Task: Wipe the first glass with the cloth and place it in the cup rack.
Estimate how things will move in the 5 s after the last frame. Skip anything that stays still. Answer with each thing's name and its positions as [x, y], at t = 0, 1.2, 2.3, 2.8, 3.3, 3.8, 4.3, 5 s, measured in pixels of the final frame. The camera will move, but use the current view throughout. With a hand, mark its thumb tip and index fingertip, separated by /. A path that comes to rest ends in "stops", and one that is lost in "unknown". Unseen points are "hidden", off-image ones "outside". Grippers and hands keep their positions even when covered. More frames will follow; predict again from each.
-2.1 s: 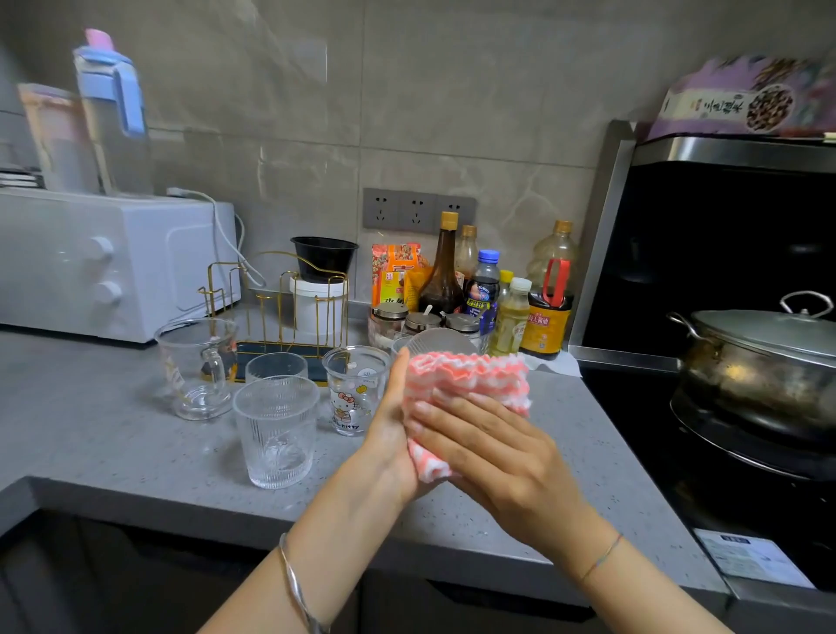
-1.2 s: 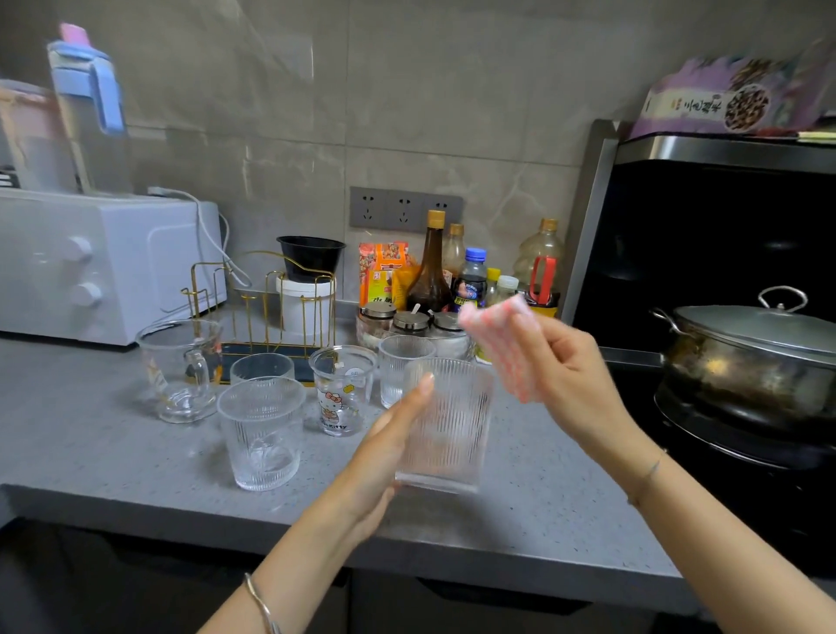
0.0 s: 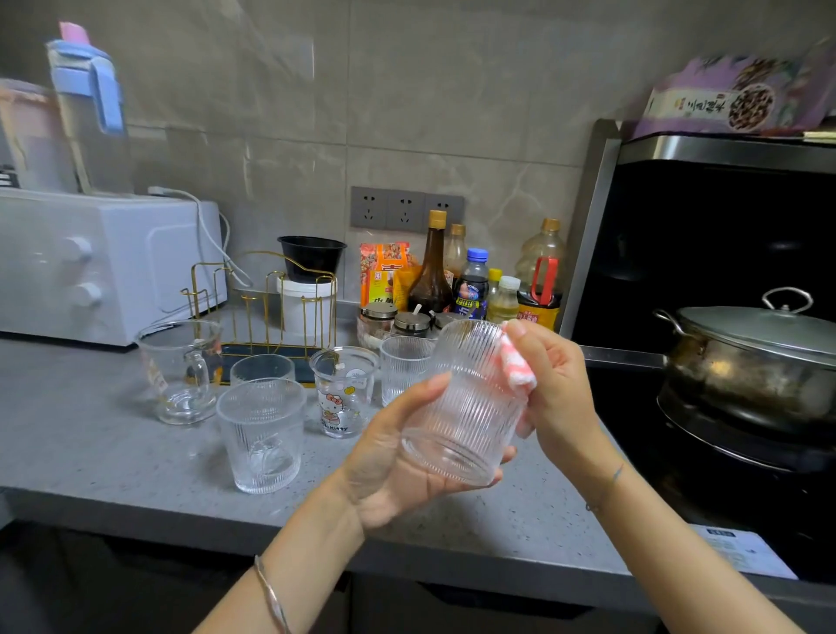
clear ribbed glass: [466, 400] [466, 377] [462, 375] [461, 380] [464, 383] [446, 373] [450, 393] [405, 398]
pink and white striped cloth: [516, 363] [503, 341] [515, 341] [496, 337] [502, 339] [505, 333] [482, 345] [455, 459]
left hand: [466, 403]/[502, 401] [513, 404]/[469, 330] [442, 350]/[493, 367] [492, 383]/[478, 342] [481, 371]/[490, 361] [432, 342]/[496, 360] [480, 387]/[468, 347] [410, 373]/[420, 377]
right hand: [504, 324]/[484, 360] [486, 304]/[493, 348] [508, 296]/[477, 330] [477, 299]/[484, 348] [487, 299]/[497, 344] [501, 290]/[463, 326] [468, 310]/[479, 358] [456, 424]/[451, 435]

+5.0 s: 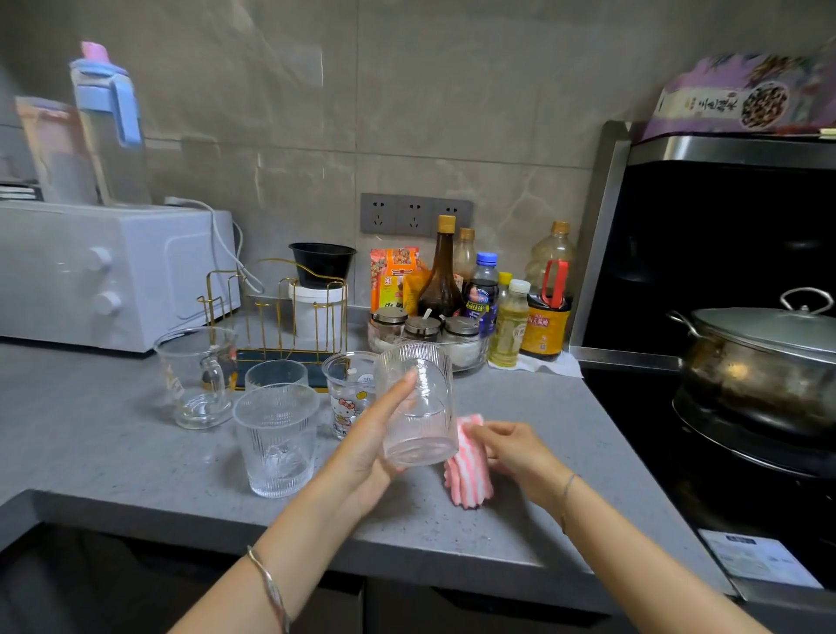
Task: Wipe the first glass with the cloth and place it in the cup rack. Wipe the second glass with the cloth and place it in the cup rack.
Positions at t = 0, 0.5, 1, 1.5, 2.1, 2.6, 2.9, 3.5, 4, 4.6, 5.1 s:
clear ribbed glass: [417, 403] [408, 368] [320, 277] [245, 202] [232, 258] [248, 294] [244, 303] stops
clear ribbed glass: [277, 439] [277, 439] [277, 439] [277, 439] [277, 439] [277, 439] [277, 439] [277, 439] [277, 439] [277, 439] [307, 445]
left hand: [422, 378]/[432, 382] [420, 348]/[398, 338] [321, 259]/[303, 268] [209, 256]/[206, 255] [212, 281]/[226, 298] [216, 275]/[227, 289] [217, 277]/[228, 293] [222, 280]/[230, 294] [262, 285]/[261, 278] [318, 440]/[231, 356] [345, 467]/[296, 412]
right hand: [467, 428]/[463, 439] [457, 373]/[446, 379] [345, 294]/[335, 301] [256, 196]/[281, 176] [222, 244]/[236, 224] [232, 278]/[236, 259] [234, 281]/[233, 276] [240, 266]/[243, 254] [286, 241]/[279, 232] [333, 391]/[327, 371] [431, 421]/[427, 406]

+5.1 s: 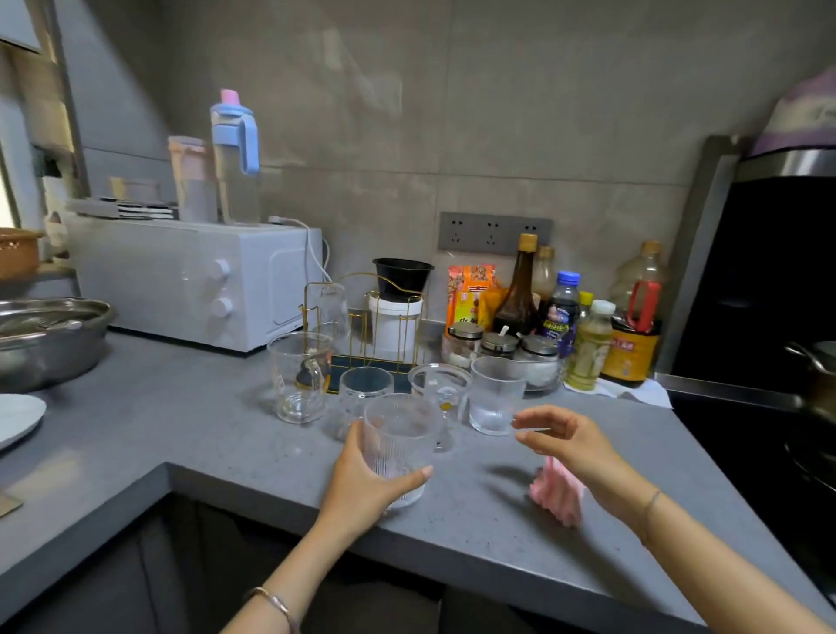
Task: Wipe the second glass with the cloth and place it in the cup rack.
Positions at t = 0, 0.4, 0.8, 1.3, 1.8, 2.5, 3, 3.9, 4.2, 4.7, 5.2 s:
clear ribbed glass: [398, 448] [475, 448] [468, 454] [485, 456] [495, 448] [503, 398] [528, 442] [512, 414] [495, 378] [511, 425] [500, 381]
pink and white striped cloth: [558, 490] [558, 490] [558, 490] [567, 502] [577, 397] [556, 409] [583, 362] [571, 355] [545, 415] [567, 346] [540, 430]
left hand: [432, 474]/[385, 417] [526, 470]/[483, 421] [527, 467]/[485, 430] [535, 452]/[508, 430] [496, 404]/[517, 417] [495, 373]/[542, 409] [520, 390]/[545, 380] [495, 372]/[537, 366] [492, 357]/[566, 389] [512, 366]/[543, 374] [481, 353]/[548, 392]
right hand: [515, 438]/[512, 423] [549, 450]/[553, 445] [559, 449]/[588, 469] [565, 476]/[564, 483] [572, 388]/[552, 402] [523, 457]/[490, 406] [563, 371]/[532, 326] [550, 374]/[525, 325] [514, 452]/[489, 396] [544, 361]/[519, 311] [512, 472]/[481, 420]

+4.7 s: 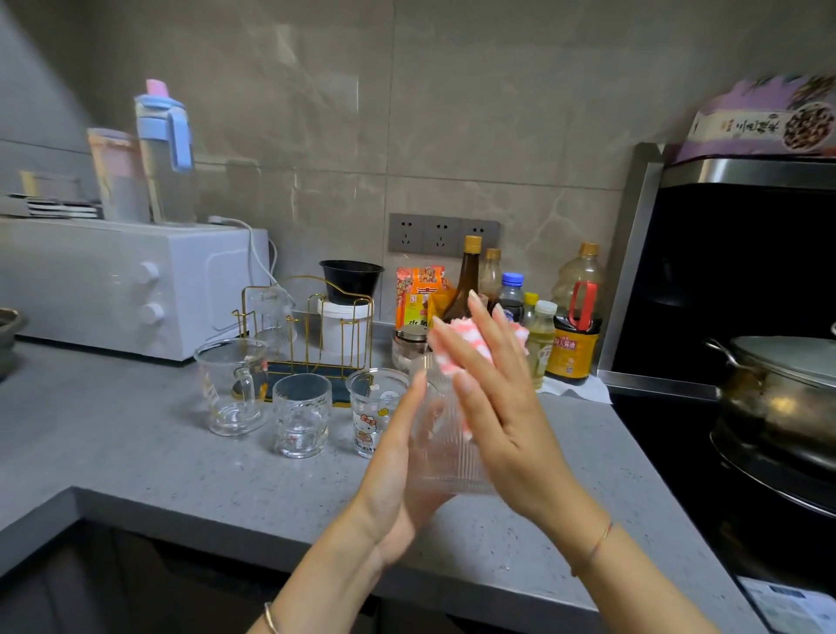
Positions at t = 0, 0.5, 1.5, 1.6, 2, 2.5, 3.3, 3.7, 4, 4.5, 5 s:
clear ribbed glass: [448, 429] [437, 384] [452, 389] [442, 414] [447, 427] [459, 424] [449, 433] [446, 417] [448, 406] [450, 422] [456, 426]
pink and white striped cloth: [477, 350] [450, 437] [460, 421] [474, 395] [485, 391] [494, 379] [490, 386] [467, 419] [464, 428] [481, 406] [492, 390]
left hand: [431, 371]/[469, 378] [401, 359]/[475, 395] [416, 372]/[491, 403] [421, 375]/[478, 388] [443, 390]/[490, 394] [446, 386]/[496, 402] [442, 387]/[488, 400] [422, 386]/[486, 406] [419, 378]/[494, 404] [419, 385]/[486, 401] [450, 381]/[498, 392]
right hand: [457, 366]/[435, 315] [424, 482]/[395, 429] [434, 455]/[411, 396] [459, 418]/[435, 360] [463, 414]/[453, 350] [482, 391]/[460, 348] [471, 408]/[453, 353] [450, 453]/[427, 397] [444, 461]/[418, 408] [474, 432]/[455, 373] [481, 406]/[464, 350]

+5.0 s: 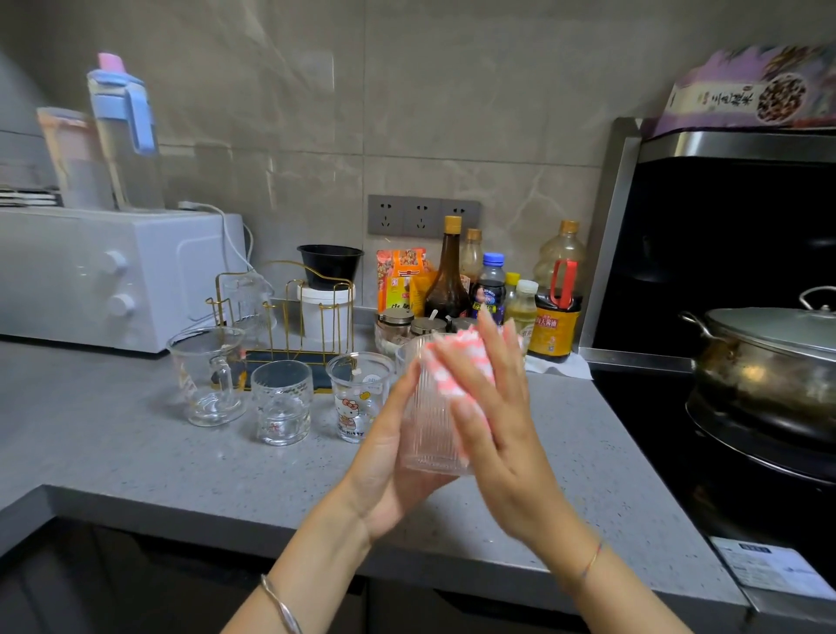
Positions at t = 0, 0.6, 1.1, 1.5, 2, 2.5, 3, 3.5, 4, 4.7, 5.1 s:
clear ribbed glass: [435, 405] [426, 380] [433, 406] [429, 375] [438, 405] [446, 378] [465, 418] [453, 436] [483, 456] [471, 455] [456, 446]
pink and white striped cloth: [468, 366] [445, 438] [459, 362] [430, 432] [464, 367] [453, 414] [487, 348] [474, 423] [486, 455] [479, 449] [466, 457]
left hand: [427, 360]/[477, 370] [394, 354]/[483, 387] [418, 369]/[469, 369] [391, 358]/[473, 393] [427, 371]/[468, 376] [404, 365]/[482, 380] [448, 391]/[483, 396] [435, 393]/[463, 410] [420, 408]/[463, 446] [438, 415]/[448, 405] [423, 389]/[433, 399]
right hand: [458, 384]/[440, 328] [407, 477]/[412, 396] [435, 382]/[437, 316] [398, 469]/[389, 402] [447, 386]/[446, 326] [434, 438]/[420, 381] [504, 324]/[472, 316] [476, 458]/[466, 434] [477, 487]/[466, 466] [460, 476]/[443, 451] [442, 484]/[429, 462]

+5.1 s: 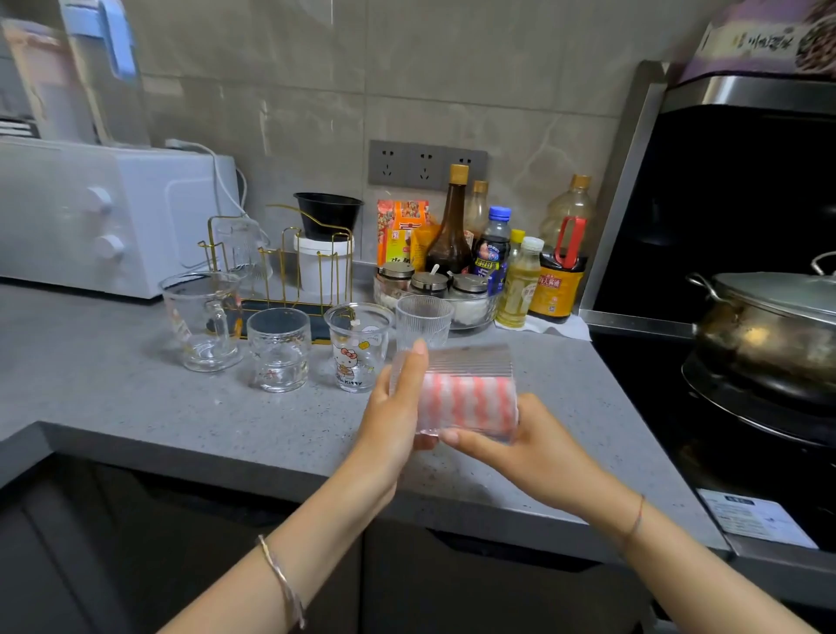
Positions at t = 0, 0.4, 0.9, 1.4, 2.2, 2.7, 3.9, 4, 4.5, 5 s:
clear ribbed glass: [457, 393] [474, 397] [461, 383] [482, 382] [479, 382] [481, 370] [477, 364] [476, 365] [491, 356] [477, 359]
pink and white striped cloth: [468, 404] [476, 386] [468, 396] [484, 372] [484, 375] [483, 374] [483, 366] [482, 367] [494, 354] [485, 369]
left hand: [426, 336]/[434, 349] [450, 376]/[449, 336] [433, 326]/[454, 363] [460, 368]/[451, 326] [465, 359]/[451, 337] [432, 314]/[474, 356] [461, 308]/[450, 322] [460, 327]/[451, 318] [458, 328]/[459, 304] [443, 319]/[448, 316]
right hand: [443, 429]/[430, 408] [465, 394]/[443, 377] [439, 425]/[424, 400] [480, 380]/[450, 362] [480, 392]/[451, 362] [468, 399]/[459, 395] [463, 404]/[445, 370] [463, 412]/[444, 367] [486, 367]/[458, 346] [457, 396]/[437, 360]

